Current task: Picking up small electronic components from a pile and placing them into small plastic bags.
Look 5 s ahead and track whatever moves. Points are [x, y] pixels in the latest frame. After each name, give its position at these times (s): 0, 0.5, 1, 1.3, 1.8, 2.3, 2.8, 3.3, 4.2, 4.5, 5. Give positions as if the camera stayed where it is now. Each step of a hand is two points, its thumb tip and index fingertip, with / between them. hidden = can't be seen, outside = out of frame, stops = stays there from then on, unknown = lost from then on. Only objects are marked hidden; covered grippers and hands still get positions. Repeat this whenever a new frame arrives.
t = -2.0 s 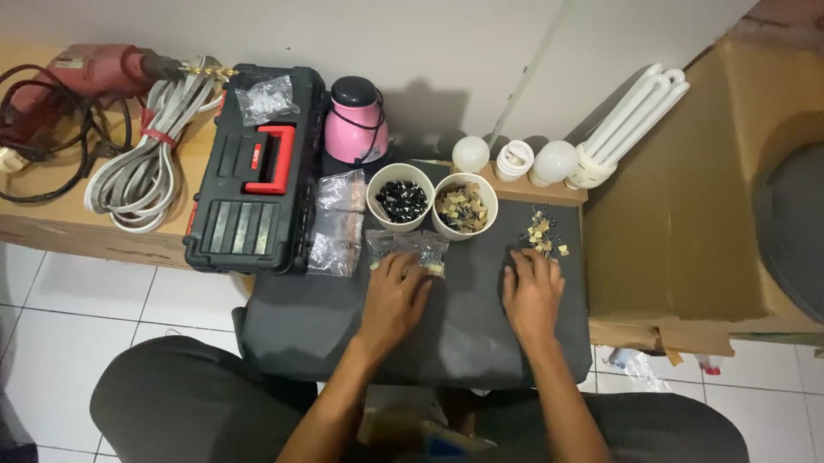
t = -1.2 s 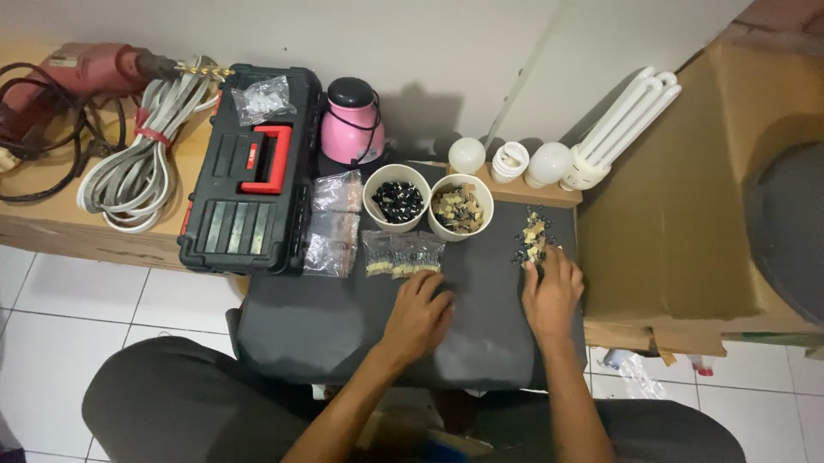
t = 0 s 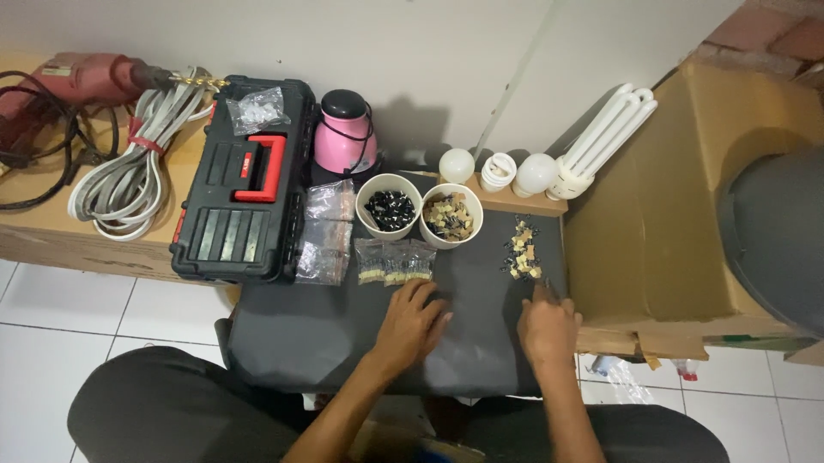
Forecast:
small beige component with black leads: hidden [474, 300] [469, 290] [469, 290] [470, 293] [472, 298] [467, 297] [458, 294] [458, 289] [457, 287] [458, 282]
left hand: [448, 316]/[443, 308] [455, 326]/[449, 315] [478, 342]/[475, 312] [482, 343]/[477, 310] [477, 343]/[474, 312] [476, 337]/[472, 305] [469, 328]/[464, 306] [455, 326]/[458, 308] [446, 317]/[458, 298] stops
right hand: [527, 300]/[538, 295] [480, 305]/[474, 289] [521, 271]/[524, 258] [502, 249]/[517, 233] [488, 231]/[507, 216] [474, 247]/[480, 230] [478, 269]/[469, 257] [482, 287]/[476, 271] [474, 296]/[471, 293] [472, 298]/[468, 289] [471, 302]/[465, 292]

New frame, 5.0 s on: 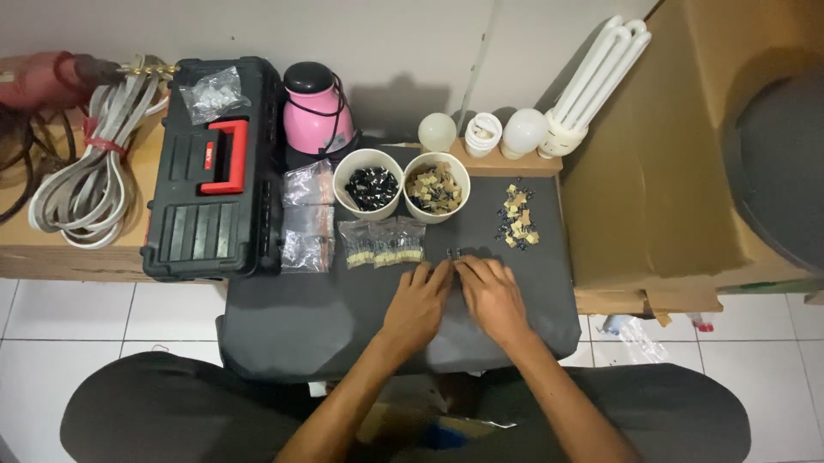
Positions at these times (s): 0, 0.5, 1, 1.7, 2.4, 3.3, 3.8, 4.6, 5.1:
small beige component with black leads: hidden hidden hidden hidden hidden [484, 203] [480, 225] [467, 249] [465, 260]
right hand: [463, 277]/[456, 268] [464, 279]/[456, 269] [466, 279]/[457, 267] [498, 233]/[506, 213] [473, 208]/[497, 183] [459, 232]/[473, 209] [470, 255]/[470, 236] [469, 274]/[463, 257] [469, 284]/[464, 268]

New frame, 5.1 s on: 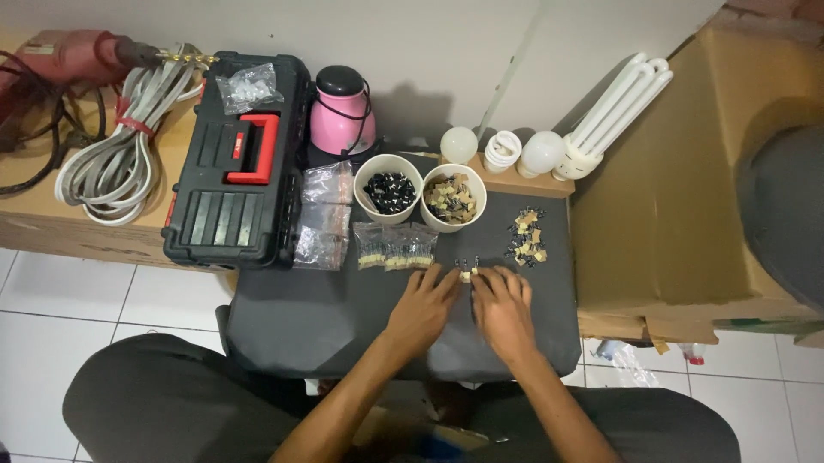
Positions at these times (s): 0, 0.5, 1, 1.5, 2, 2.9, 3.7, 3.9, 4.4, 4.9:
small beige component with black leads: hidden hidden hidden [521, 245] [530, 242] [529, 243] [483, 274] stops
right hand: [476, 294]/[473, 278] [509, 272]/[508, 255] [513, 260]/[510, 251] [522, 251]/[522, 243] [529, 249]/[528, 238] [528, 247]/[528, 236] [485, 273]/[484, 260] [485, 276]/[485, 260] [475, 285]/[469, 273] [476, 289]/[471, 275]

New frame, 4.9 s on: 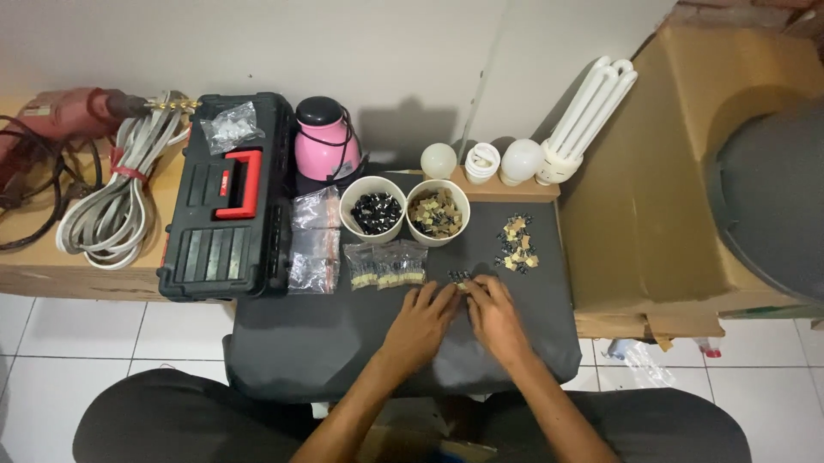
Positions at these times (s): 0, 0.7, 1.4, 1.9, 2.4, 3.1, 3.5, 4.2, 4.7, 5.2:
small beige component with black leads: [456, 283] [452, 281] [449, 280] [449, 278] [451, 279] [449, 279] [448, 281] [437, 296] [429, 307] [429, 308]
small beige component with black leads: [461, 286] [459, 285] [455, 281] [454, 280] [455, 281] [453, 281] [452, 284] [434, 289] [440, 294] [440, 296]
left hand: [447, 321]/[458, 297] [457, 325]/[460, 295] [452, 322]/[458, 291] [445, 321]/[456, 289] [447, 320]/[455, 289] [451, 321]/[451, 287] [451, 319]/[448, 288] [453, 338]/[435, 325] [429, 315]/[416, 299] [432, 316]/[423, 299]
right hand: [470, 300]/[465, 286] [471, 302]/[463, 286] [464, 305]/[460, 285] [460, 304]/[457, 284] [464, 303]/[459, 282] [466, 300]/[459, 281] [468, 297]/[465, 278] [474, 300]/[468, 279] [454, 316]/[444, 302] [474, 300]/[477, 281]

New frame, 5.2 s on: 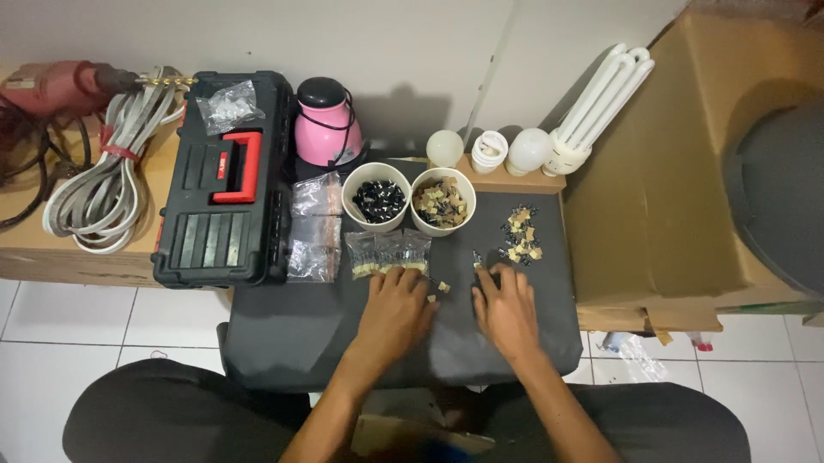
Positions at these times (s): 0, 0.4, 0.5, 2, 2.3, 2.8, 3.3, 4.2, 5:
small beige component with black leads: [478, 265] [479, 266] [479, 265] [460, 272] [461, 272] [460, 273] [455, 281] stops
small beige component with black leads: [486, 266] [490, 264] [491, 263] [488, 268] [488, 268] [488, 268] [488, 268] [488, 265] [463, 276]
left hand: [435, 306]/[426, 289] [433, 306]/[426, 288] [433, 307]/[426, 286] [429, 322]/[430, 295] [431, 320]/[433, 291] [439, 316]/[441, 288] [442, 319]/[446, 294] [428, 305]/[431, 297] [426, 310]/[429, 297]
right hand: [476, 291]/[480, 272] [484, 287]/[489, 269] [480, 288]/[483, 269] [456, 299]/[459, 281] [456, 300]/[458, 282] [456, 300]/[458, 282] [456, 303]/[453, 290] [478, 292]/[478, 280] [460, 300]/[456, 290]

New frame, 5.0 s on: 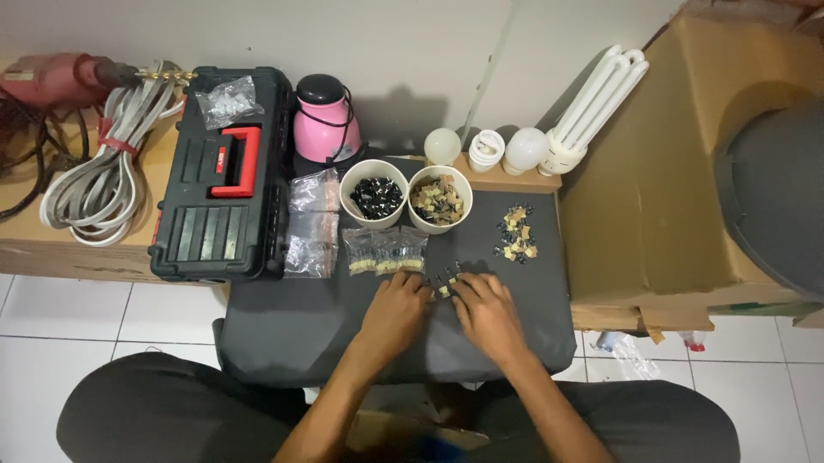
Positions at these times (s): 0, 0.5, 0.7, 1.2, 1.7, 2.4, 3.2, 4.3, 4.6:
small beige component with black leads: hidden hidden hidden [506, 253] [493, 260] [473, 273] [466, 275] stops
right hand: [456, 297]/[452, 287] [481, 282]/[483, 265] [491, 277]/[494, 260] [512, 261]/[505, 253] [498, 267]/[491, 262] [476, 276]/[472, 269] [467, 278]/[465, 268] [494, 268]/[491, 256] [498, 266]/[488, 258]

